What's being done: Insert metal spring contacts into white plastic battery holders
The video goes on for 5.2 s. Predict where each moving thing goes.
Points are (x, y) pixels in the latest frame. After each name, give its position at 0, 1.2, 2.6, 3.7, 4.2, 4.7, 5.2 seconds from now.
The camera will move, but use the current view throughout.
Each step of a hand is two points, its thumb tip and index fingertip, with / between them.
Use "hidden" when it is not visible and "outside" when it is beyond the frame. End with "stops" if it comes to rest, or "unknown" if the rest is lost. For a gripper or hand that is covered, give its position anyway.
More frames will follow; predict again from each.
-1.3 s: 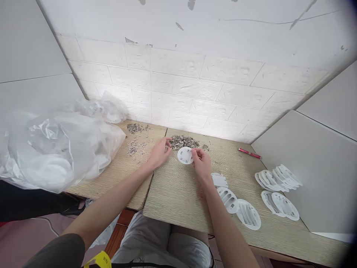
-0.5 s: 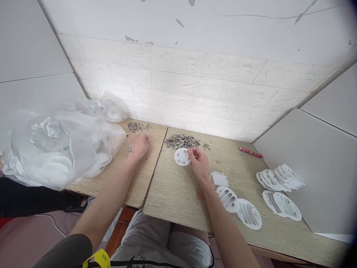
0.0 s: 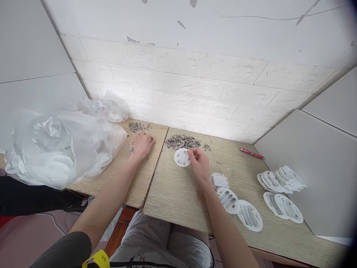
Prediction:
round white plastic battery holder: (182, 157) (179, 156) (181, 149) (185, 154) (184, 152) (180, 149) (176, 146)
left hand: (154, 140)/(153, 138) (178, 147)/(176, 145) (181, 149)/(182, 144) (187, 158)/(187, 151) (184, 152)/(186, 148) (180, 143)/(182, 145) (176, 140)/(179, 144)

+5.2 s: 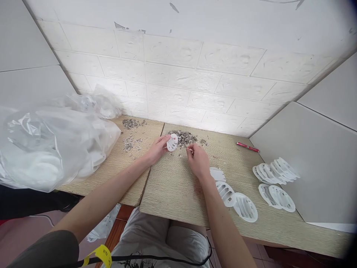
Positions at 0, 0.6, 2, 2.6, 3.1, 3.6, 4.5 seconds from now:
round white plastic battery holder: (172, 142) (173, 144) (173, 150) (171, 145) (172, 146) (173, 150) (174, 149)
thin metal tool: (189, 150) (183, 151) (178, 155) (179, 151) (179, 153) stops
left hand: (172, 135)/(175, 140) (172, 135)/(177, 141) (175, 144)/(174, 153) (169, 136)/(175, 144) (171, 136)/(174, 146) (176, 144)/(176, 151) (176, 142)/(176, 149)
right hand: (188, 149)/(186, 151) (182, 150)/(179, 152) (180, 154)/(176, 155) (180, 150)/(177, 153) (179, 151)/(177, 156) (179, 155)/(176, 156) (178, 152)/(179, 160)

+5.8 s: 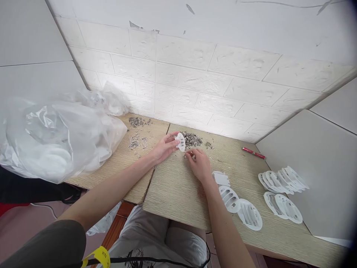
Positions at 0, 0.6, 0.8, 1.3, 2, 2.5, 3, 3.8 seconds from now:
round white plastic battery holder: (181, 142) (184, 150) (183, 149) (182, 156) (185, 156) (180, 161) (175, 172) (169, 194)
thin metal tool: (187, 155) (191, 166) stops
left hand: (180, 142)/(180, 133) (182, 141)/(189, 145) (185, 148)/(187, 145) (187, 151)/(185, 150) (184, 144)/(185, 152) (181, 155)/(181, 154) (177, 169)/(180, 171) (169, 183)/(173, 187)
right hand: (187, 153)/(186, 155) (190, 148)/(190, 149) (189, 149)/(188, 150) (188, 150)/(187, 150) (189, 150)/(189, 148) (184, 152)/(182, 153) (197, 147)/(195, 146) (200, 147)/(197, 146)

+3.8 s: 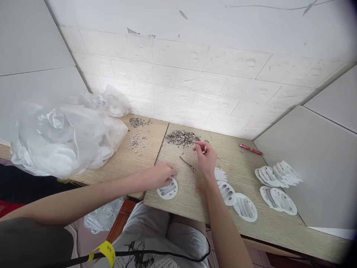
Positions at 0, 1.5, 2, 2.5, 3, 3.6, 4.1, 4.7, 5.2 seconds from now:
round white plastic battery holder: (167, 188) (177, 146) (182, 149) (294, 200) (285, 195) (286, 200) stops
round white plastic battery holder: (220, 176) (220, 176) (220, 176) (220, 176) (220, 176) (220, 176) (211, 166) (178, 139) (173, 138)
left hand: (168, 178)/(172, 182) (176, 143)/(174, 143) (181, 143)/(180, 144) (183, 145)/(185, 151) (183, 147)/(184, 153) (183, 147)/(183, 152) (182, 146)/(183, 152) (179, 141)/(180, 140) (176, 138)/(176, 139)
right hand: (197, 145)/(194, 143) (194, 145)/(207, 135) (180, 155)/(182, 152) (279, 199)/(290, 203) (271, 194)/(278, 197) (217, 173)/(216, 169) (208, 167)/(207, 163) (190, 138)/(185, 136) (188, 147)/(185, 146)

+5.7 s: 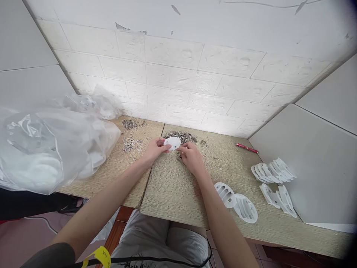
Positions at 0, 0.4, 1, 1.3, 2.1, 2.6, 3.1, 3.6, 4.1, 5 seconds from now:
round white plastic battery holder: (172, 143) (173, 145) (173, 147) (176, 146) (177, 145) (177, 147) (175, 157) (175, 159) (179, 152) (173, 152)
left hand: (174, 146)/(170, 142) (172, 140)/(172, 143) (176, 146)/(174, 140) (179, 152)/(179, 139) (183, 156)/(174, 144) (184, 159)/(175, 146) (181, 150)/(179, 150) (180, 152)/(178, 152) (181, 149)/(182, 146) (176, 149)/(177, 150)
right hand: (184, 152)/(176, 151) (184, 149)/(180, 150) (187, 146)/(184, 146) (185, 147)/(182, 144) (184, 145)/(184, 147) (183, 147)/(183, 148) (178, 150)/(181, 149) (177, 151)/(182, 150) (183, 146)/(184, 147) (179, 150)/(176, 147)

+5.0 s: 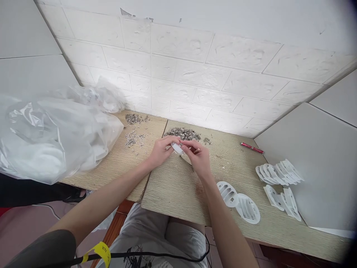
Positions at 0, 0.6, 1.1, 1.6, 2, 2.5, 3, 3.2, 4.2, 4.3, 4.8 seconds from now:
left hand: (179, 145)/(181, 146) (176, 144)/(182, 145) (175, 143)/(182, 144) (174, 142)/(181, 144) (174, 143)/(181, 146) (173, 142)/(179, 145) (180, 148)/(183, 141) (180, 149)/(183, 141) (183, 147)/(182, 148) (183, 147)/(181, 148) (181, 144)/(178, 150)
right hand: (182, 146)/(179, 143) (182, 146)/(180, 147) (182, 146)/(181, 146) (182, 147)/(179, 149) (180, 149)/(179, 151) (190, 142)/(190, 142) (190, 143)/(189, 141) (190, 143)/(189, 142) (182, 147)/(180, 149) stops

